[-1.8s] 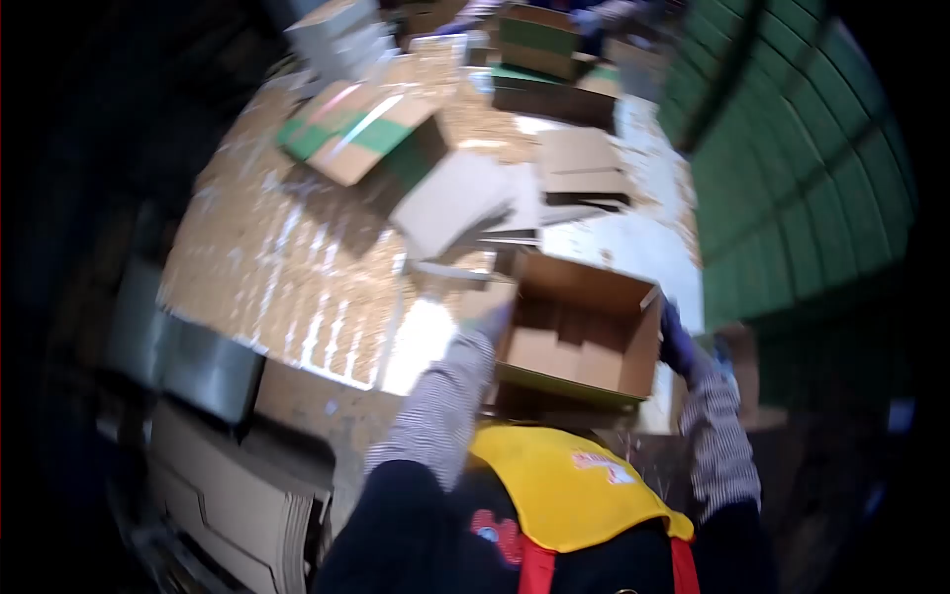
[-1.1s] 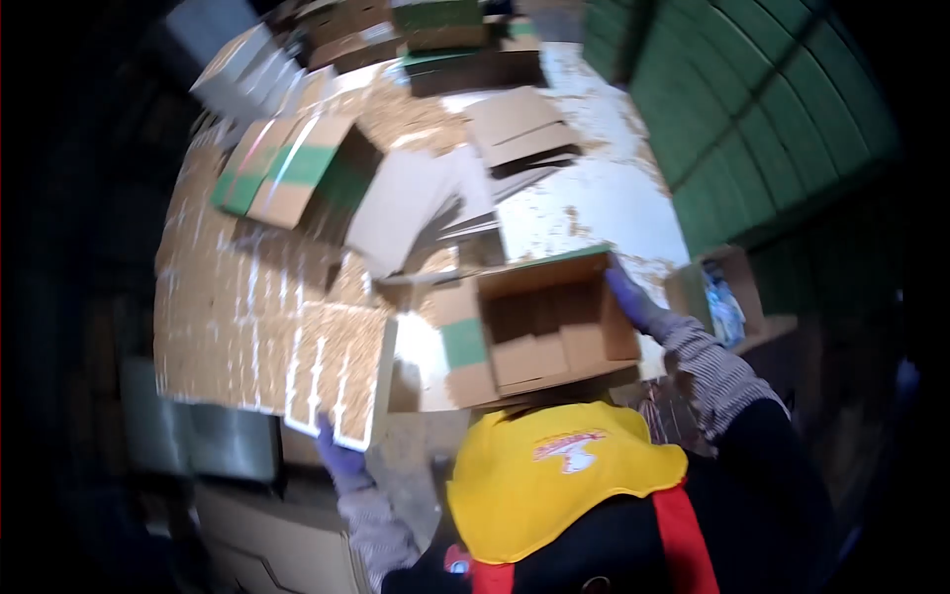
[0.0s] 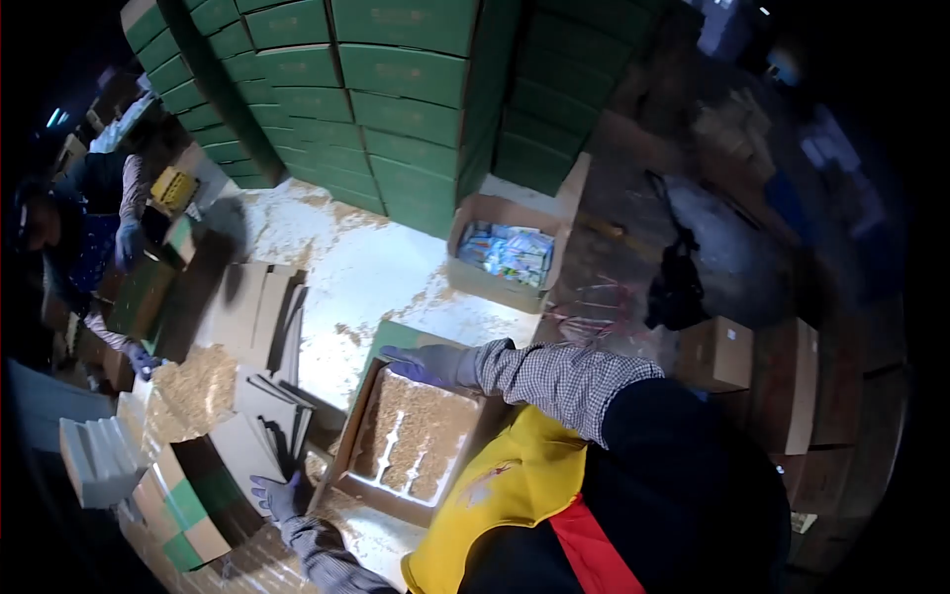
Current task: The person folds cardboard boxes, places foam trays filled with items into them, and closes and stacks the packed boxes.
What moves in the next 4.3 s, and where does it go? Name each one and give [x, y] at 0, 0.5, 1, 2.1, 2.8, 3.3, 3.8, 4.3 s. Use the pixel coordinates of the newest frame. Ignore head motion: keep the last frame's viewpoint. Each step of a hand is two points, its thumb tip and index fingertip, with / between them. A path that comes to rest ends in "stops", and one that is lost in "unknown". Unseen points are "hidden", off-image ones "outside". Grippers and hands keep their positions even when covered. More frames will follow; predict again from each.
green and brown cardboard box: [413, 438] [408, 448] [408, 448] [418, 435] [422, 439] [340, 303] [340, 261] [340, 261]
green and brown cardboard box: [408, 349] [408, 349] [408, 349] [408, 349] [408, 349] [408, 349] [407, 408] [406, 442]
grey cardboard sheet: [245, 456] [263, 470] [261, 498] [414, 430] [422, 421] [354, 289] [344, 255] [344, 255]
small colourful leaflet: hidden [489, 258] [377, 426] hidden hidden hidden hidden hidden
left hand: [295, 478]/[248, 478] [259, 512]/[244, 501] [296, 529]/[278, 532] [396, 474]/[405, 484] [395, 465]/[370, 470] [326, 340]/[331, 341] [452, 500]/[400, 470] [366, 518]/[328, 496]
right hand: [396, 373]/[382, 350] [480, 250]/[489, 245] [415, 432]/[391, 413] [441, 408]/[418, 368] [394, 357]/[379, 344] [470, 355]/[451, 326] [498, 378]/[471, 354] [430, 357]/[388, 380]

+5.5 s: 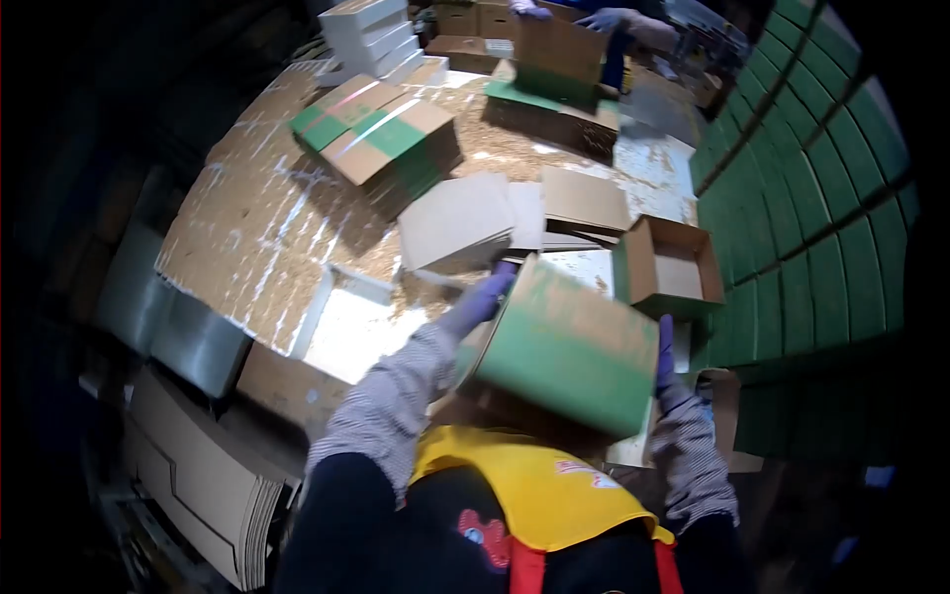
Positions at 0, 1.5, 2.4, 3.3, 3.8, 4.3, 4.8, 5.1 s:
green and brown cardboard box: [564, 349] [541, 367] [513, 361] [513, 361] [548, 354] [667, 250] [679, 254] [679, 254]
green and brown cardboard box: hidden [620, 374] [620, 374] [620, 374] [620, 374] [620, 374] [620, 374] [548, 362]
white foam tray filled with husks: [361, 249] [524, 350] [496, 366] hidden hidden hidden hidden hidden
grey cardboard sheet: [453, 220] [453, 220] [456, 216] [520, 355] [559, 360] [688, 264] stops
left hand: [509, 273]/[515, 277] [487, 342]/[485, 316] [408, 239]/[415, 223] [472, 373]/[484, 358] [495, 330]/[482, 305] [642, 242]/[630, 234] [455, 428]/[479, 383] [451, 419]/[471, 386]
right hand: [655, 336]/[630, 328] [606, 304]/[594, 305] [693, 408]/[697, 416] [538, 384]/[530, 350] [616, 354]/[632, 332] [695, 299]/[699, 294] [582, 440]/[596, 401] [581, 459]/[594, 414]

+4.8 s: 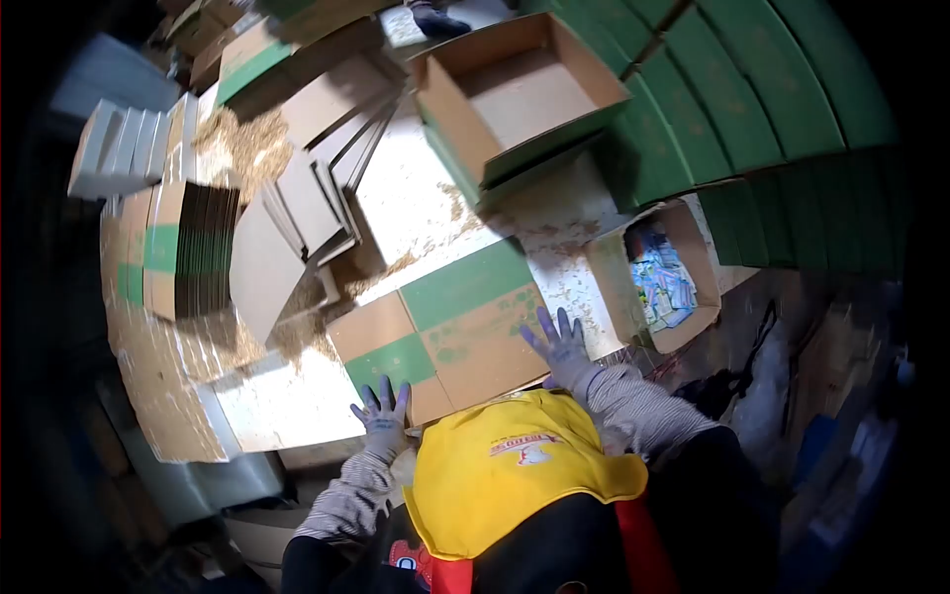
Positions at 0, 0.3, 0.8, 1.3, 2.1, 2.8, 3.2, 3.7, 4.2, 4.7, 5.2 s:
green and brown cardboard box: [442, 334] [441, 340] [434, 371] [439, 370] [424, 367] [436, 324] [411, 335] [424, 337] [408, 354] [402, 362] [402, 362]
white foam tray filled with husks: hidden hidden hidden hidden [231, 382] [223, 347] [225, 435] [347, 379] [416, 348] stops
grey cardboard sheet: [264, 267] [264, 267] [264, 267] [264, 267] [264, 267] [264, 267] [264, 267] [264, 267] [264, 267] [249, 268] [226, 277]
left hand: [417, 430]/[405, 379] [400, 436]/[395, 396] [313, 381]/[302, 344] [414, 445]/[390, 396] [299, 328]/[333, 322] [240, 349]/[255, 338] [246, 468]/[245, 446] [277, 411]/[293, 390] [339, 378]/[335, 369] [242, 335]/[241, 330] [211, 336]/[202, 316]
right hand: [540, 368]/[528, 324] [551, 387]/[534, 339] [505, 348]/[482, 349] [506, 377]/[501, 339] [500, 319]/[479, 267] [481, 284]/[476, 254] [453, 265]/[450, 246] [447, 246]/[446, 236] [445, 260]/[430, 272] [644, 260]/[656, 263] [554, 339]/[558, 300]

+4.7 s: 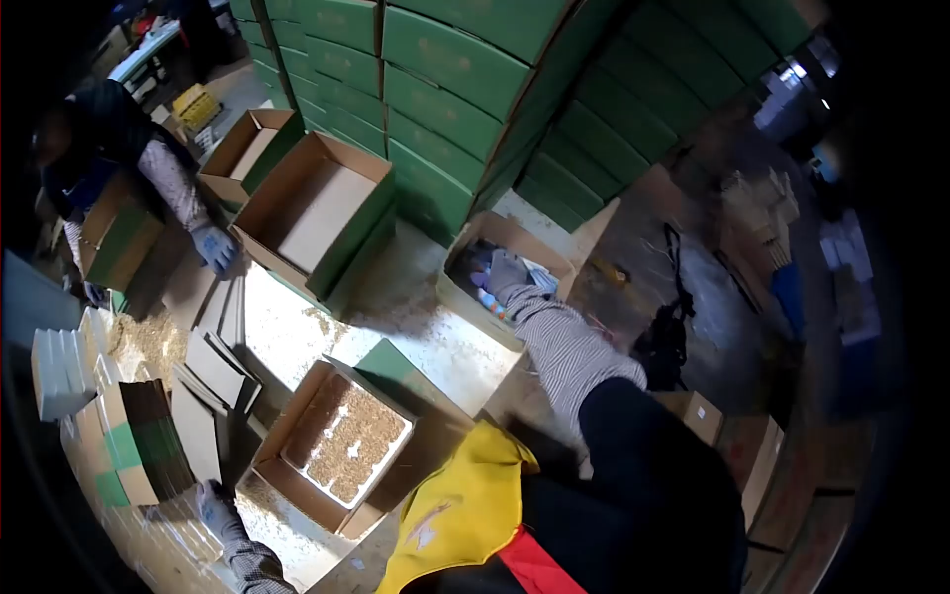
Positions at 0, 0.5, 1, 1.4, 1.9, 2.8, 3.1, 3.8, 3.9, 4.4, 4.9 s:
green and brown cardboard box: [334, 448] [334, 448] [334, 448] [334, 448] [349, 427] [314, 212] [305, 205] stops
grey cardboard sheet: [197, 434] [183, 440] [320, 451] [337, 463] [350, 429] [325, 189] [313, 186] stops
bundle of flat cardboard boxes: [134, 443] [134, 443] [134, 443] [134, 443] [134, 443] [134, 443] [134, 443] [115, 450] [106, 459] [260, 494] [355, 433]
red plastic strap: [99, 447] [99, 447] [99, 447] [99, 447] [99, 447] [99, 447] [99, 447] [98, 462] [89, 488] outside [317, 496]
white plastic strap: [117, 440] [117, 440] [117, 440] [117, 440] [117, 440] [117, 440] [117, 440] [113, 435] [104, 449] [230, 477] [379, 417]
left hand: [218, 489]/[215, 485] [193, 493]/[180, 480] [338, 501]/[336, 490] [274, 503]/[274, 491] [310, 458]/[298, 445] [249, 265]/[261, 269] [125, 491]/[117, 504] [98, 518]/[98, 517] [106, 553]/[101, 543] outside/[200, 578] [279, 526]/[295, 505]
right hand: [483, 272]/[496, 268] [395, 365]/[378, 338] [329, 426]/[304, 407] [372, 452]/[333, 435] [376, 394]/[372, 353] [396, 192]/[397, 181] [249, 400]/[250, 393] [124, 437]/[127, 404] [115, 442]/[112, 403] [292, 349]/[275, 325] [422, 365]/[402, 351]

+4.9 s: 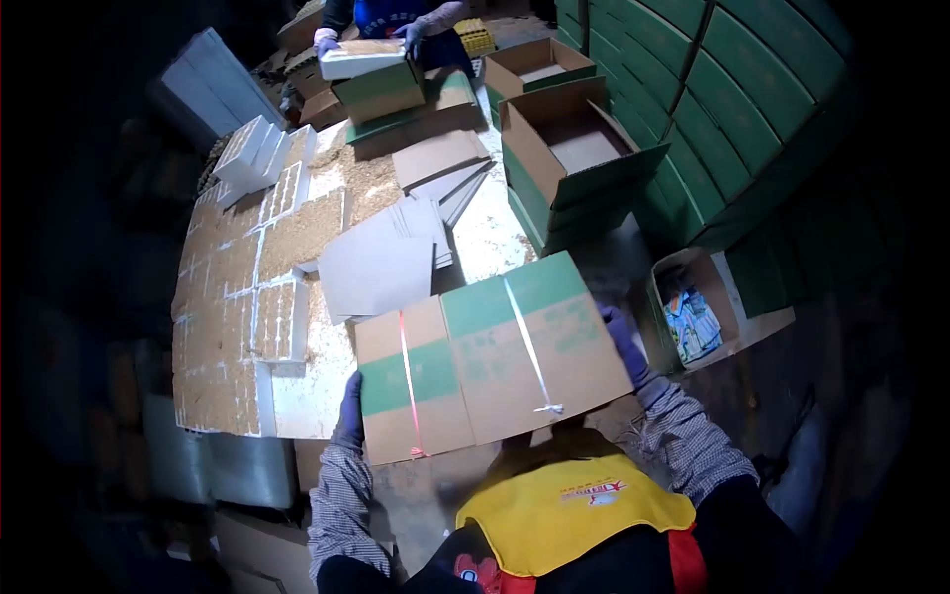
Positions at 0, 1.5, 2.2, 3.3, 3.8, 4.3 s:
bundle of flat cardboard boxes: [487, 356] [469, 346] stops
white plastic strap: [528, 349] [495, 364] stops
small utility knife: hidden hidden [488, 464] [499, 426] [405, 448] [591, 389]
left hand: [360, 376]/[387, 373] [459, 472]/[453, 471] [490, 489]/[490, 486] [509, 434]/[513, 434] [445, 445]/[450, 449] [596, 401]/[589, 398]
right hand: [592, 332]/[581, 313] [464, 486]/[469, 488] [493, 479]/[488, 475] [505, 382]/[482, 364] stops

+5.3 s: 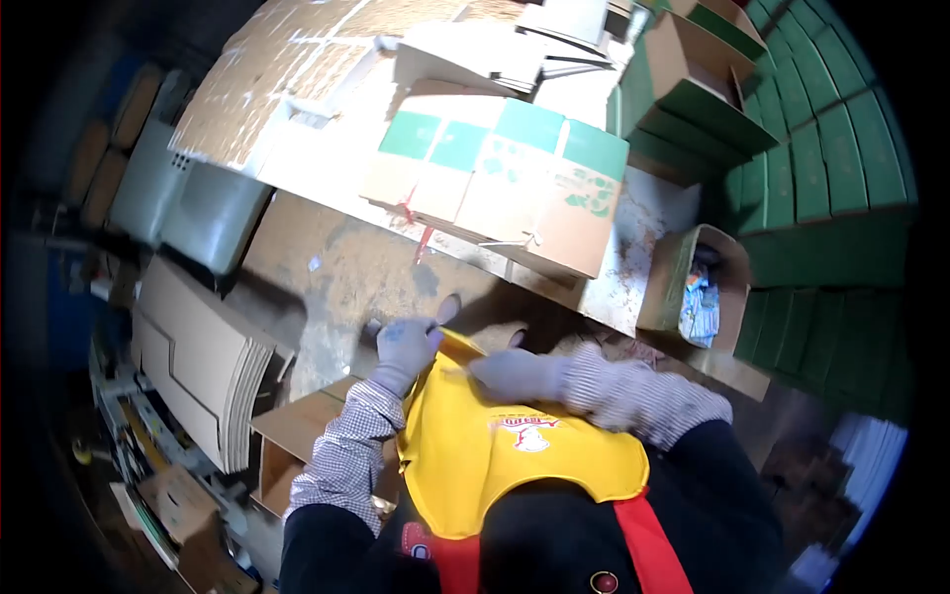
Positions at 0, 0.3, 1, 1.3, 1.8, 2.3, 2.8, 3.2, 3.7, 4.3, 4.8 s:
green and brown cardboard box: hidden hidden hidden hidden [532, 176] [522, 138] [498, 106] [509, 128] [547, 177] [564, 207] [532, 175]
white foam tray filled with husks: [327, 77] [327, 77] [327, 77] [327, 77] [327, 77] [327, 77] [327, 77] [327, 77] [327, 77] [330, 77] [293, 54]
red plastic strap: [422, 175] [422, 175] [523, 62] [693, 141] [734, 443] hidden hidden hidden hidden hidden hidden
white plastic strap: [549, 186] [549, 186] [537, 92] [697, 204] [725, 508] hidden hidden hidden hidden hidden hidden
left hand: [446, 347]/[440, 342] [415, 221]/[414, 187] [455, 134]/[467, 84] [421, 224]/[449, 161] [403, 221]/[446, 154] [372, 134]/[400, 99] [425, 74]/[426, 53] [443, 104]/[463, 34] [455, 103]/[465, 99] [306, 103]/[314, 108] [244, 82]/[266, 78]
right hand: [484, 378]/[483, 374] [485, 347]/[482, 341] [577, 13]/[564, 14] [835, 352]/[822, 343] [700, 463]/[705, 462] [622, 216]/[633, 160] [563, 142]/[560, 129] [571, 115]/[607, 73] [633, 101]/[619, 110] [598, 108]/[615, 102] [620, 99]/[621, 101]

